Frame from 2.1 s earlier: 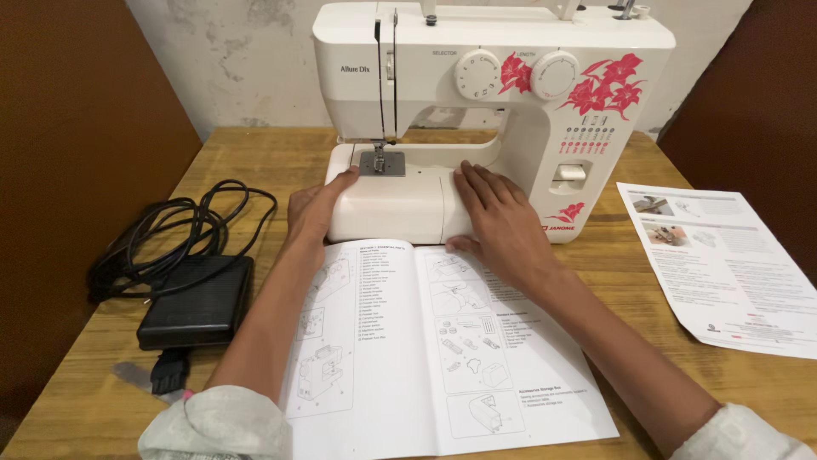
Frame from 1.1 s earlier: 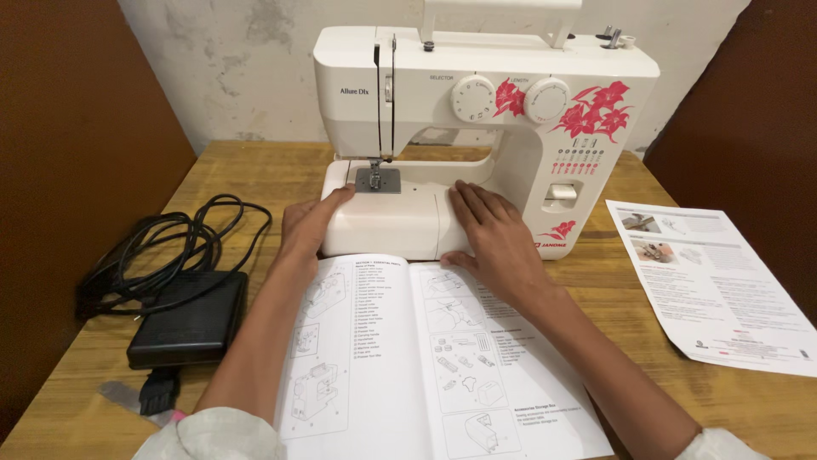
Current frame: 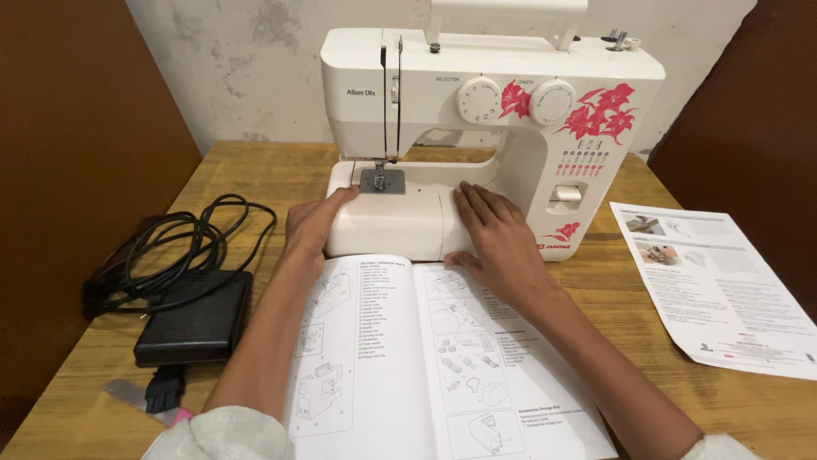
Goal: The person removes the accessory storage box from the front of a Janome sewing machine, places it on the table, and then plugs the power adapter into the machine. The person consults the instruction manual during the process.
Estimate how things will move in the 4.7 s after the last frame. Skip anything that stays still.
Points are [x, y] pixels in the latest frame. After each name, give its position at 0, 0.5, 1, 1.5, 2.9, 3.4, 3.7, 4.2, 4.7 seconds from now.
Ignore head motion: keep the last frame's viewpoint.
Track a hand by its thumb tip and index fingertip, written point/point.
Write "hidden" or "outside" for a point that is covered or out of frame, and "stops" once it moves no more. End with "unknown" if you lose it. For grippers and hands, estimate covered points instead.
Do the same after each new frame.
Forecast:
white accessory storage box: [386, 221] [385, 223] [385, 223] [384, 222] [363, 227] stops
left hand: [354, 192]/[352, 210] [354, 190]/[351, 210] [353, 192]/[349, 211] [352, 193]/[350, 213] [332, 192]/[331, 212] [329, 193]/[322, 212] stops

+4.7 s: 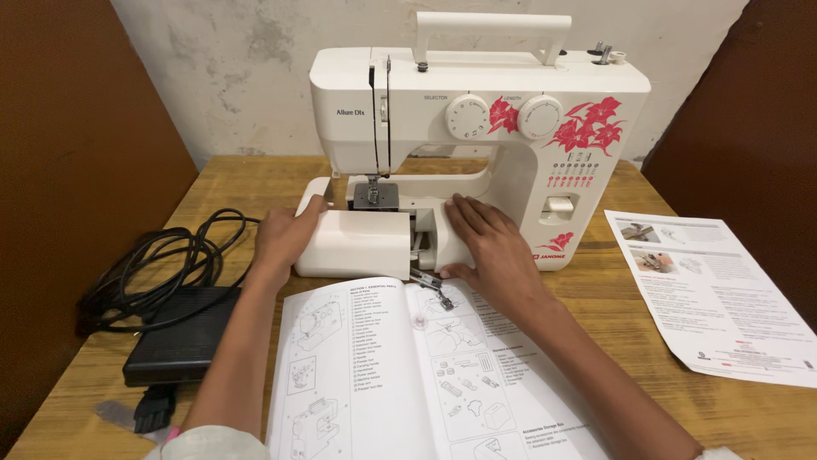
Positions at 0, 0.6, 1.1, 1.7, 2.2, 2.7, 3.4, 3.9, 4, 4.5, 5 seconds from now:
white accessory storage box: [352, 241] [343, 239] [343, 246] [348, 273] [403, 301] [434, 295] [455, 283] [445, 266] [439, 265] [385, 245] [299, 257]
red-handled screwdriver: hidden hidden hidden hidden hidden hidden hidden [465, 346] [463, 346] [452, 352] [449, 351]
left hand: [321, 202]/[318, 225] [304, 201]/[309, 214] [300, 207]/[322, 221] [313, 227]/[330, 247] [377, 242]/[354, 250] [419, 236]/[387, 234] [459, 238]/[402, 182] [441, 211]/[381, 154] [436, 206]/[376, 151] [356, 176]/[337, 178] [249, 191]/[252, 187]
right hand: [444, 277]/[450, 201] [445, 278]/[450, 202] [444, 278]/[450, 203] [453, 275]/[452, 207] [501, 293]/[488, 280] [495, 318]/[486, 312] [489, 341]/[481, 334] [478, 358]/[486, 353] [478, 358]/[476, 358] [468, 366]/[458, 349] [463, 371]/[460, 348]

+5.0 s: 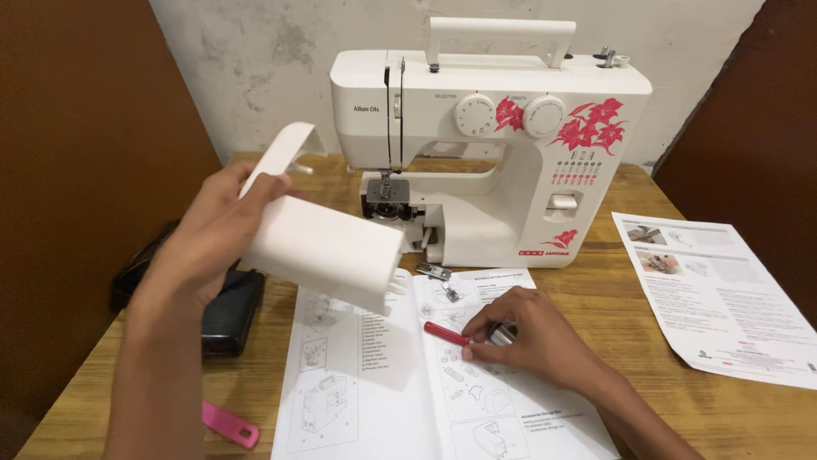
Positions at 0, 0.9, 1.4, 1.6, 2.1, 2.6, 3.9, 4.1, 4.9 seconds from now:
white accessory storage box: [319, 243] [296, 234] [294, 213] [296, 208] [299, 202] [303, 205] [332, 212] stops
left hand: [278, 179]/[279, 177] [279, 190]/[276, 198] [272, 173]/[250, 183] [273, 171]/[252, 182] [277, 167]/[256, 173] [285, 169]/[265, 183] [330, 198]/[311, 184] [414, 237]/[411, 233] [437, 241]/[416, 237]
right hand: [470, 358]/[468, 337] [482, 291]/[480, 280] [482, 293]/[480, 283] [483, 294]/[478, 283] [482, 295]/[477, 285] [499, 282]/[499, 276] stops

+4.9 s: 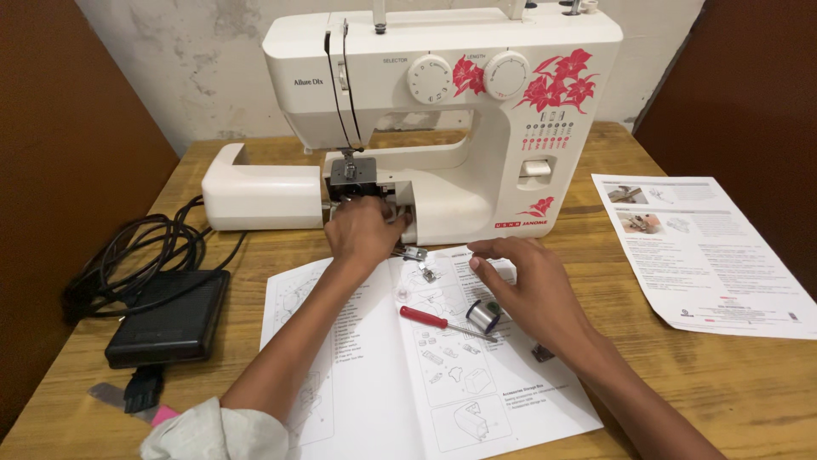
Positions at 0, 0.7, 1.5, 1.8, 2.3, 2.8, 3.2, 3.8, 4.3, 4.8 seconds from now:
metal presser foot: [410, 253] [410, 253] [410, 253] [411, 253] [412, 253] [416, 254] [422, 264] [445, 289] [444, 296] [444, 296]
white seam ripper: hidden [394, 218] [406, 253] [452, 291] [452, 312] stops
left hand: [409, 219]/[387, 217] [385, 237]/[370, 229] [370, 260]/[381, 241] [418, 293]/[423, 278] [399, 250]/[398, 241] [408, 268]/[403, 246] [410, 273]/[415, 260] [435, 289]/[440, 283] [395, 255]/[397, 246] [248, 154]/[213, 177]
right hand: [474, 263]/[476, 250] [477, 259]/[478, 246] [481, 257]/[482, 235] [482, 258]/[479, 245] [476, 268]/[471, 262] stops

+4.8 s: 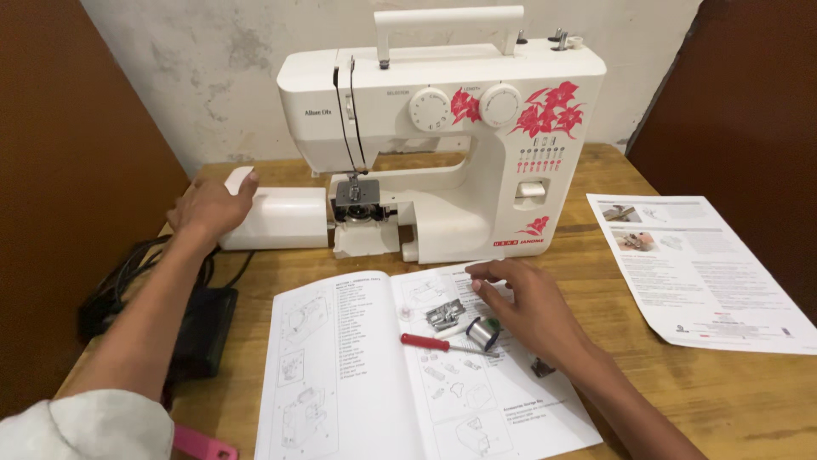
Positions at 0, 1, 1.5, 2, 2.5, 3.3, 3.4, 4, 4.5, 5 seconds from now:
white accessory storage box: [273, 216] [269, 219] [254, 214] [267, 203] [297, 226] [315, 235] [316, 236] [327, 237] stops
left hand: [256, 177]/[221, 198] [240, 178]/[224, 196] [222, 165]/[199, 183] [234, 151]/[211, 171] [266, 179]/[246, 198] [279, 193]/[273, 215] stops

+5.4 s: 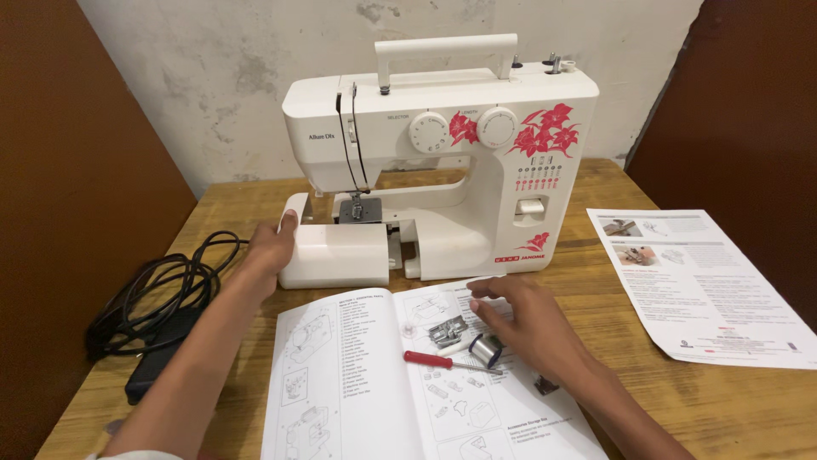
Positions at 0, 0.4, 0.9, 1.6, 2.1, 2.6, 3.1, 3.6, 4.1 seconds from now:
white accessory storage box: [332, 252] [335, 254] [333, 252] [334, 256] [332, 252] [346, 250] [354, 254] stops
left hand: [292, 212]/[285, 231] [292, 215]/[284, 233] [290, 212]/[282, 230] [291, 214]/[280, 233] [291, 209]/[287, 228] [304, 208]/[299, 229] [311, 214]/[302, 235] stops
right hand: [473, 301]/[473, 291] [429, 300]/[421, 285] [421, 303]/[416, 294] [420, 302]/[420, 296] [411, 295]/[410, 280] [406, 284]/[404, 230] [408, 281]/[404, 214] [409, 284]/[402, 217] [412, 287]/[401, 216]

